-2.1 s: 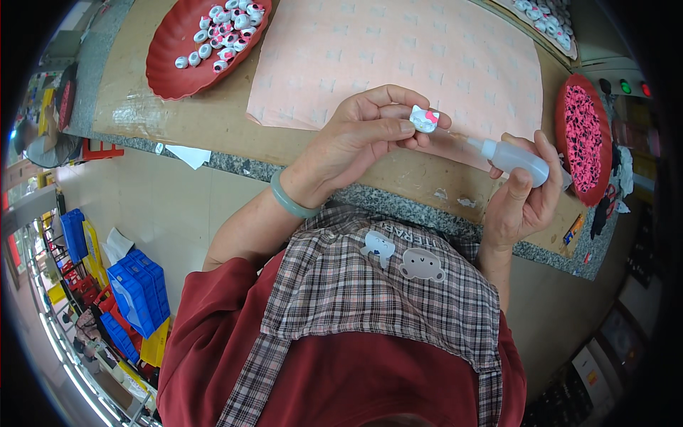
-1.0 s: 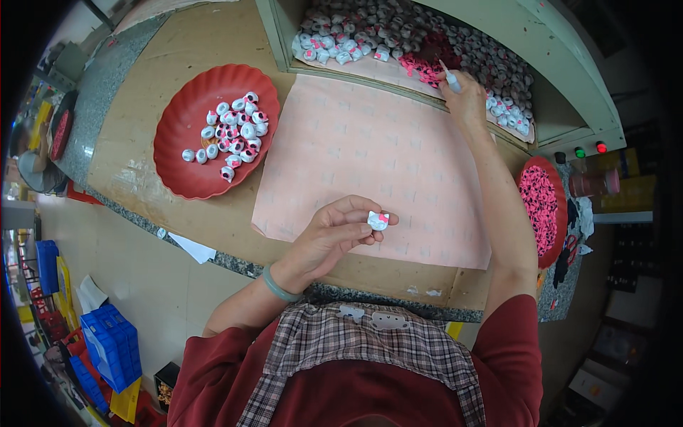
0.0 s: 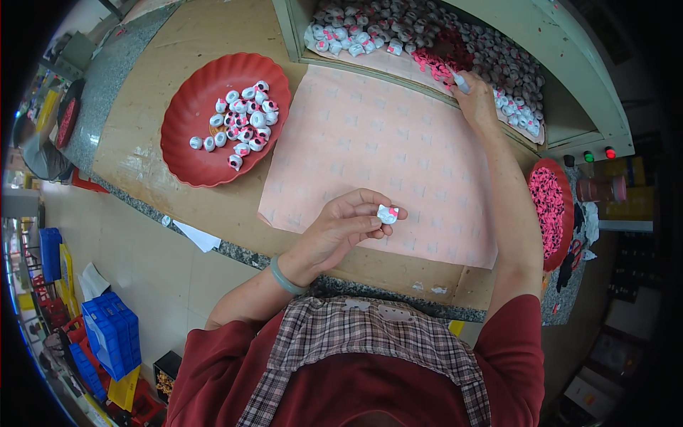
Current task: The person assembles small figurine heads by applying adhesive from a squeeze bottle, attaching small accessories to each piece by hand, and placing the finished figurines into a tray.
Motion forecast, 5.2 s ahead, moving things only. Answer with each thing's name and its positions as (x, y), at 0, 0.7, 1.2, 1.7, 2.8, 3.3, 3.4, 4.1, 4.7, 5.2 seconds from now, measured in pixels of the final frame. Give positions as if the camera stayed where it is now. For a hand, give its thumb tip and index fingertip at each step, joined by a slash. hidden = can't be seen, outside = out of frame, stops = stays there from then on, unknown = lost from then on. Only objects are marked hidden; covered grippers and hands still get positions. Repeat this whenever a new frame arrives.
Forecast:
translucent glue squeeze bottle: (461, 82) (458, 206) (444, 237) (437, 239) (431, 245) (428, 253) (427, 254) (440, 247) (440, 251) (438, 255)
white cat figurine head with pink bow: (388, 215) (395, 210) (402, 227) (398, 228) (397, 232) (400, 233) (399, 233) (407, 231) (406, 232) (405, 238)
tiny pink sunglasses: hidden (431, 199) (406, 233) (400, 236) (400, 240) (406, 240) (405, 239) (409, 236) stops
left hand: (380, 219)/(390, 204) (387, 219)/(398, 198) (398, 237)/(407, 217) (392, 239)/(403, 220) (395, 244)/(405, 223) (399, 242)/(408, 222) (399, 242)/(407, 222) (399, 237)/(410, 221) (401, 241)/(408, 221) (403, 246)/(409, 227)
right hand: (454, 86)/(457, 77) (438, 202)/(435, 195) (416, 239)/(419, 231) (409, 237)/(418, 232) (403, 241)/(409, 230) (407, 238)/(413, 226) (407, 239)/(412, 226) (413, 242)/(415, 228) (415, 242)/(417, 227) (414, 248)/(414, 230)

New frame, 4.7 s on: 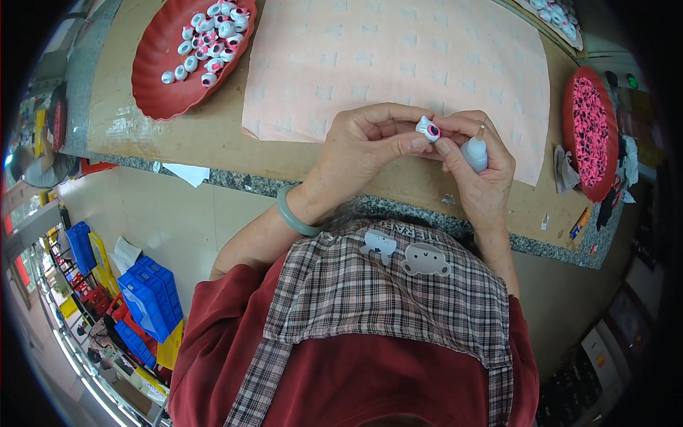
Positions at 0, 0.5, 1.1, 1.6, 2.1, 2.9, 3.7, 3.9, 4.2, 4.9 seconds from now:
translucent glue squeeze bottle: (475, 154) (472, 158) (481, 163) (507, 154) (611, 156) hidden hidden hidden hidden hidden
tiny pink sunglasses: (434, 130) (437, 136) (442, 142) (463, 132) (571, 106) hidden hidden hidden hidden hidden
left hand: (421, 139)/(429, 114) (426, 146)/(431, 121) (428, 146)/(437, 127) (422, 128)/(431, 107) (425, 131)/(435, 105) unknown
right hand: (441, 141)/(441, 120) (439, 148)/(437, 123) (446, 146)/(449, 133) (473, 137)/(476, 130) (588, 114)/(591, 110) unknown

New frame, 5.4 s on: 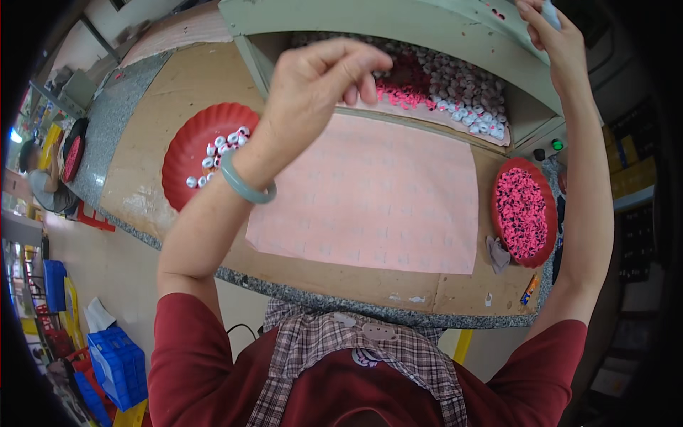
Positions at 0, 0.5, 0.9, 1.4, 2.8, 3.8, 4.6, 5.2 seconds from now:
translucent glue squeeze bottle: (549, 14) (441, 164) (424, 187) (452, 209) (446, 238) (456, 243) (451, 253) (447, 253)
left hand: (374, 62)/(383, 72) (388, 208)/(379, 242) (409, 260)/(410, 262) (348, 82)/(354, 77) (377, 220)/(397, 214) (376, 231)/(390, 223) stops
right hand: (523, 11)/(520, 10) (395, 160)/(396, 150) (390, 190)/(390, 183) (431, 202)/(430, 194) (446, 237)/(445, 221) (464, 242)/(470, 213) (452, 257)/(470, 223) (448, 255)/(465, 223)

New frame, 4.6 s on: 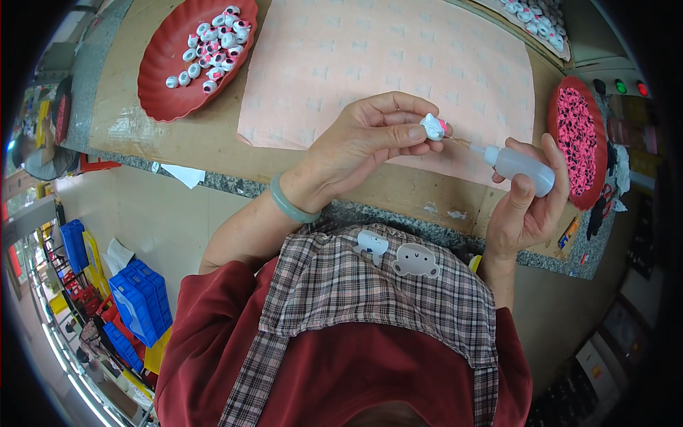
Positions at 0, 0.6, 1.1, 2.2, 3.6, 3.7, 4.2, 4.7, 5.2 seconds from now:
translucent glue squeeze bottle: (521, 170) (515, 168) (510, 166) (508, 177) (507, 175) (507, 174) (509, 174) (508, 173) (506, 167)
left hand: (419, 126)/(435, 111) (418, 127)/(433, 113) (416, 128)/(434, 115) (411, 124)/(427, 118) (409, 126)/(430, 118) (408, 124)/(429, 117) stops
right hand: (525, 177)/(547, 136) (518, 172)/(541, 134) (511, 168)/(531, 130) (505, 185)/(534, 149) (505, 182)/(531, 147) (505, 180)/(530, 146) (506, 180)/(530, 146) (509, 178)/(531, 141) (509, 172)/(529, 136)

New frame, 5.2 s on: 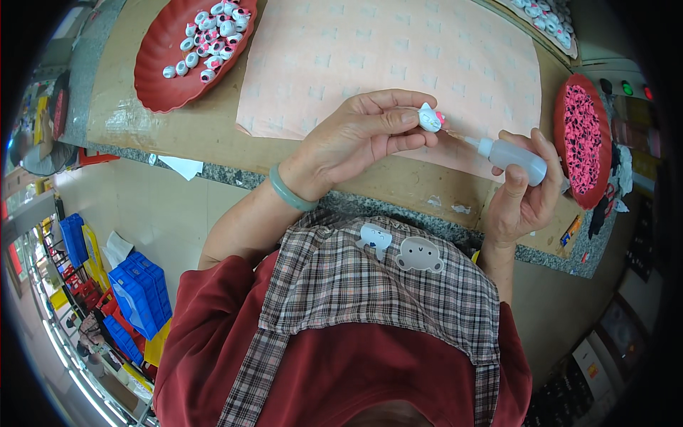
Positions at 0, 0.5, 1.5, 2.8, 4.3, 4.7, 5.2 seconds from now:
translucent glue squeeze bottle: (514, 161) (527, 134) outside (480, 114) (477, 142) (470, 140) (466, 136)
white cat figurine head with pink bow: (430, 118) (429, 107) (397, 101) (415, 103) (417, 117) (416, 121) (415, 125)
left hand: (409, 112)/(431, 100) (408, 106)/(429, 94) (375, 100)/(398, 87) (397, 100)/(415, 87) (412, 125)/(423, 103) (415, 135)/(422, 109) (413, 135)/(422, 110)
right hand: (518, 167)/(538, 130) (529, 142)/(540, 118) outside (444, 112)/(445, 99) (437, 130)/(444, 122) stops

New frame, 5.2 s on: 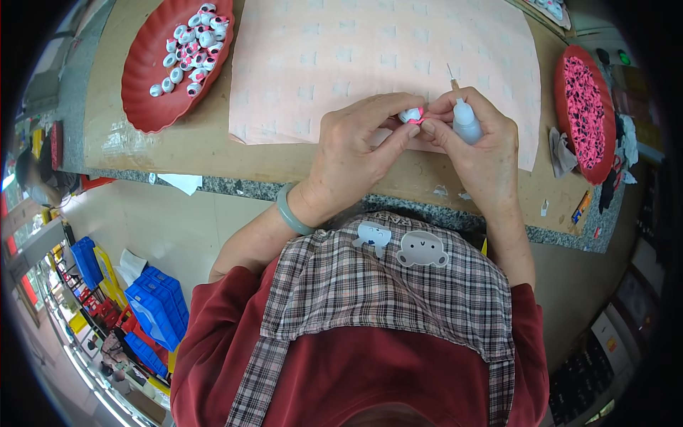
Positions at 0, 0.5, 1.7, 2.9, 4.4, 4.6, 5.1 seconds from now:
translucent glue squeeze bottle: (465, 122) (465, 115) (463, 137) (449, 129) (458, 131) (454, 131) (469, 130)
left hand: (409, 127)/(417, 100) (408, 130)/(414, 100) (414, 131)/(423, 105) (408, 122)/(417, 104) (412, 123)/(420, 92) (415, 129)/(423, 100) (399, 110)/(419, 93)
right hand: (429, 119)/(437, 108) (428, 120)/(429, 110) (428, 131)/(436, 125) (416, 125)/(425, 121) (433, 116)/(435, 116) (426, 117)/(432, 121) (466, 107)/(459, 105)

